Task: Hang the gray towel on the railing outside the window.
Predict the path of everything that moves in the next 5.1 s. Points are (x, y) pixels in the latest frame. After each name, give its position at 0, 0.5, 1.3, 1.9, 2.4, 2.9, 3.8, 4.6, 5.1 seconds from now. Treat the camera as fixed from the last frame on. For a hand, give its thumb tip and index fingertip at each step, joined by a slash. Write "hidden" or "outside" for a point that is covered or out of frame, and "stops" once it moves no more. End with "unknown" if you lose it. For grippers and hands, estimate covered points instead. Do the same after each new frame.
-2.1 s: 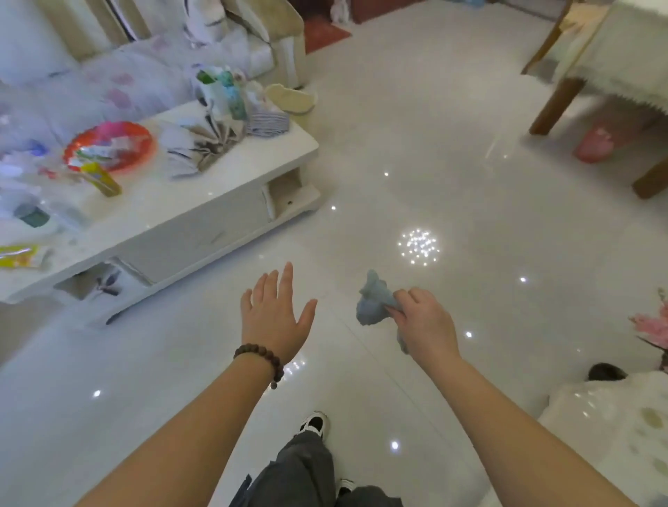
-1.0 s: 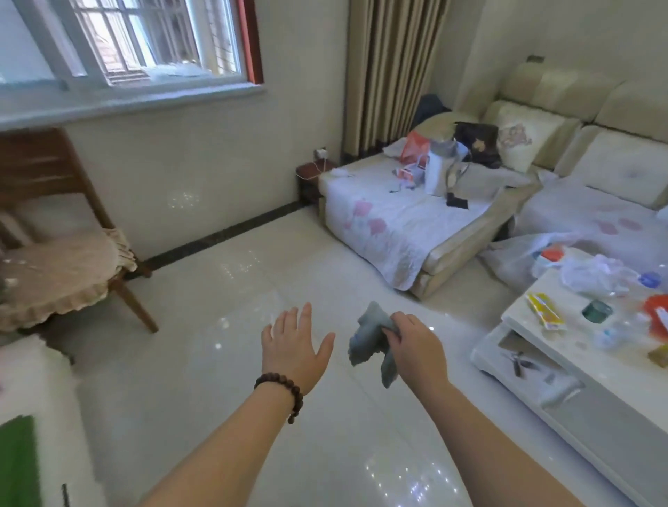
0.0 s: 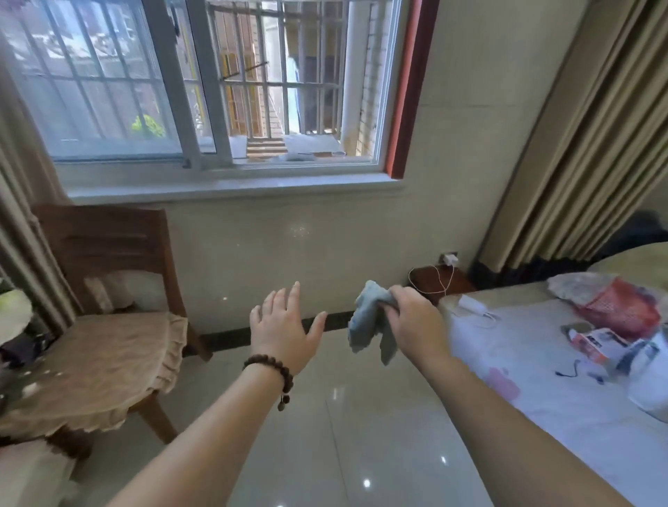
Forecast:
gray towel: (373, 317) (344, 203) (328, 103) (321, 75) (308, 68) (310, 67) (321, 42) (332, 16) (330, 22)
left hand: (320, 310)/(294, 280) (314, 191)/(296, 176) (310, 103)/(300, 91) (312, 81)/(310, 85) (314, 53)/(313, 52) (302, 52)/(305, 51) (289, 3)/(289, 5) outside outside
right hand: (387, 303)/(391, 310) (353, 188)/(355, 192) (332, 88)/(332, 90) (327, 57)/(327, 61) (314, 54)/(314, 50) (327, 48)/(325, 48) (353, 7)/(352, 7) outside outside

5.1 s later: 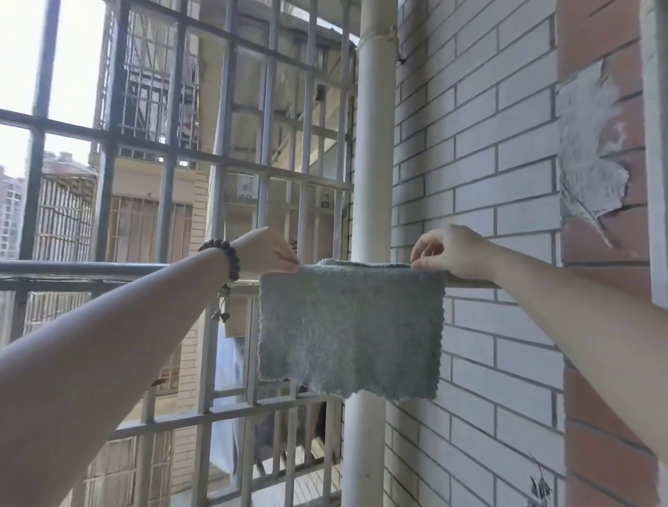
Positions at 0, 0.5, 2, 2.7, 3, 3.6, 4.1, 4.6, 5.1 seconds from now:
gray towel: (352, 328) (348, 324) (354, 317) (355, 313) (353, 313) (353, 312) (346, 315) stops
left hand: (299, 267)/(300, 266) (302, 245)/(299, 251) (290, 263)/(290, 264) (276, 325)/(274, 327) (269, 334)/(259, 322) (261, 338)/(262, 339) (289, 425)/(286, 412) outside unknown
right hand: (410, 269)/(413, 266) (410, 250)/(411, 257) (415, 266)/(413, 271) (422, 340)/(424, 342) (429, 337)/(431, 330) (426, 336)/(429, 340) (455, 436)/(442, 442) outside unknown

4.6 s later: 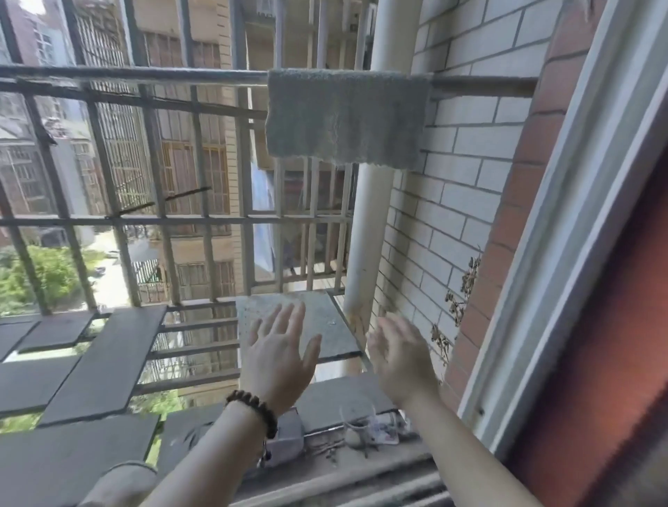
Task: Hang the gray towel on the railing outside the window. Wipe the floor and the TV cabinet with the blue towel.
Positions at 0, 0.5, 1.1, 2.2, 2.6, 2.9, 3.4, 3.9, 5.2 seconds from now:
left hand: (317, 332)/(301, 299) (347, 484)/(337, 429) outside unknown
right hand: (371, 330)/(376, 318) (403, 493)/(416, 458) unknown

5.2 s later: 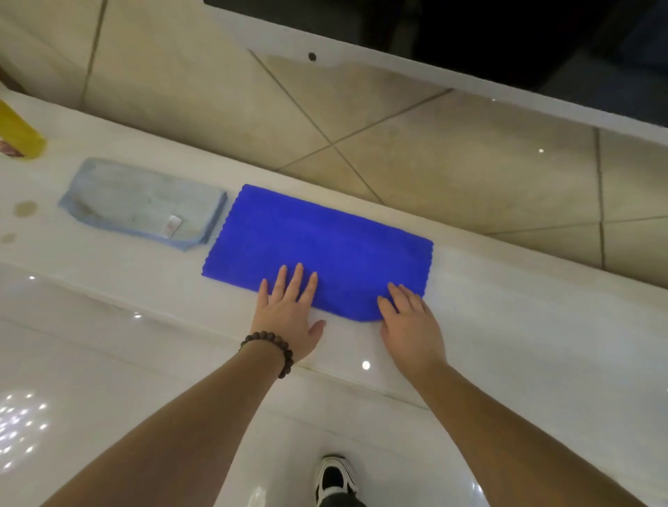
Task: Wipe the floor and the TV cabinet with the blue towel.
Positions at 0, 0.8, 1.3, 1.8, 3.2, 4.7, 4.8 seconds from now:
bright blue towel: (322, 252) (381, 310) (393, 304) (357, 293) (340, 306) outside outside
left hand: (326, 315)/(314, 269) (348, 340)/(333, 291) (342, 336)/(324, 287) (302, 327)/(294, 287) (210, 402)/(170, 375) unknown
right hand: (388, 334)/(385, 308) (445, 335)/(486, 322) (462, 294)/(474, 289) (320, 298)/(331, 289) (338, 385)/(327, 332) outside outside

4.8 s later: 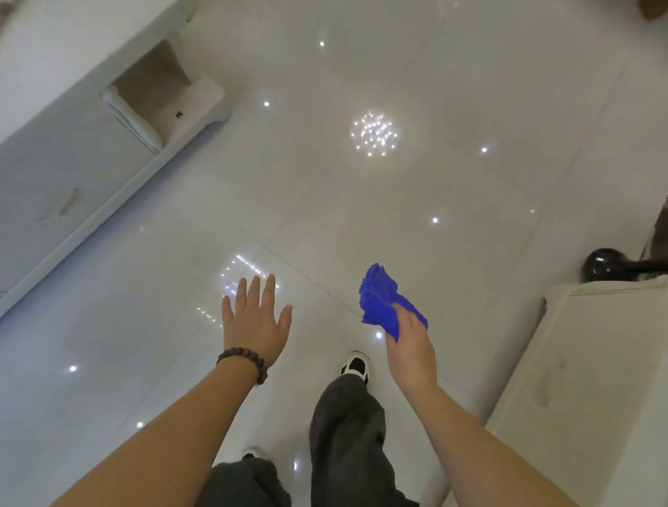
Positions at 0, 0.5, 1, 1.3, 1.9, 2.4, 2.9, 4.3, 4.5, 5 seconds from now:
bright blue towel: (384, 300) (366, 253) (356, 272) (344, 284) (370, 266) (384, 262) (417, 255) (286, 241) (313, 204) (325, 194)
left hand: (286, 302)/(268, 272) (300, 263)/(290, 244) (312, 263)/(305, 246) (311, 264)/(305, 247) (319, 262)/(308, 245) (340, 247)/(334, 228) (331, 222)/(324, 200) (272, 267)/(246, 243) (272, 267)/(246, 243) (267, 232)/(232, 212)
right hand: (379, 330)/(389, 308) (365, 272)/(366, 253) (340, 267)/(350, 248) (329, 284)/(330, 265) (357, 259)/(363, 245) (374, 258)/(379, 244) (399, 249)/(412, 236) (273, 250)/(266, 237) (295, 203)/(302, 190) (309, 190)/(316, 178)

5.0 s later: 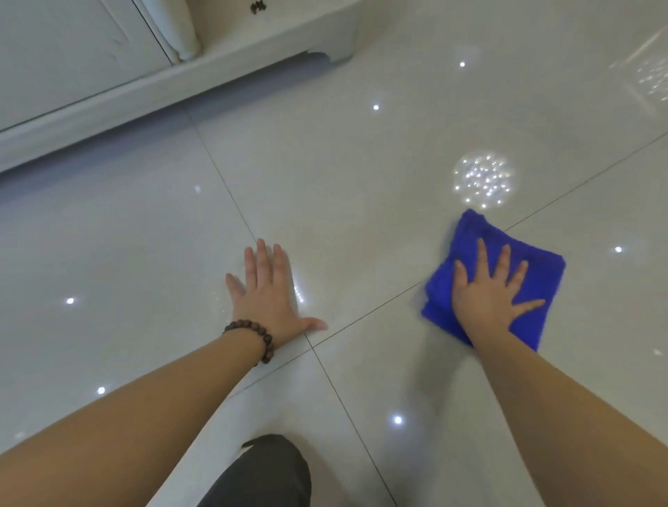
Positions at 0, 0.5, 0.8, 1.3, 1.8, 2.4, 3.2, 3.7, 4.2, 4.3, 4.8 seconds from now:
bright blue towel: (494, 285) (485, 234) (435, 264) (461, 331) (572, 446) outside (646, 307) outside outside outside outside
left hand: (330, 323)/(274, 244) (328, 312)/(272, 238) (327, 312)/(273, 239) (328, 312)/(287, 236) (464, 349)/(443, 258) (521, 269)/(521, 197) (567, 282)/(597, 206) (608, 271)/(623, 195) (612, 271)/(630, 192) (612, 265)/(628, 193) outside
right hand: (458, 261)/(482, 240) (450, 212)/(471, 195) (397, 261)/(405, 231) (420, 322)/(432, 290) (532, 420)/(561, 381) outside (608, 285)/(628, 263) (644, 290)/(663, 271) (655, 291)/outside (653, 292)/(661, 274) outside

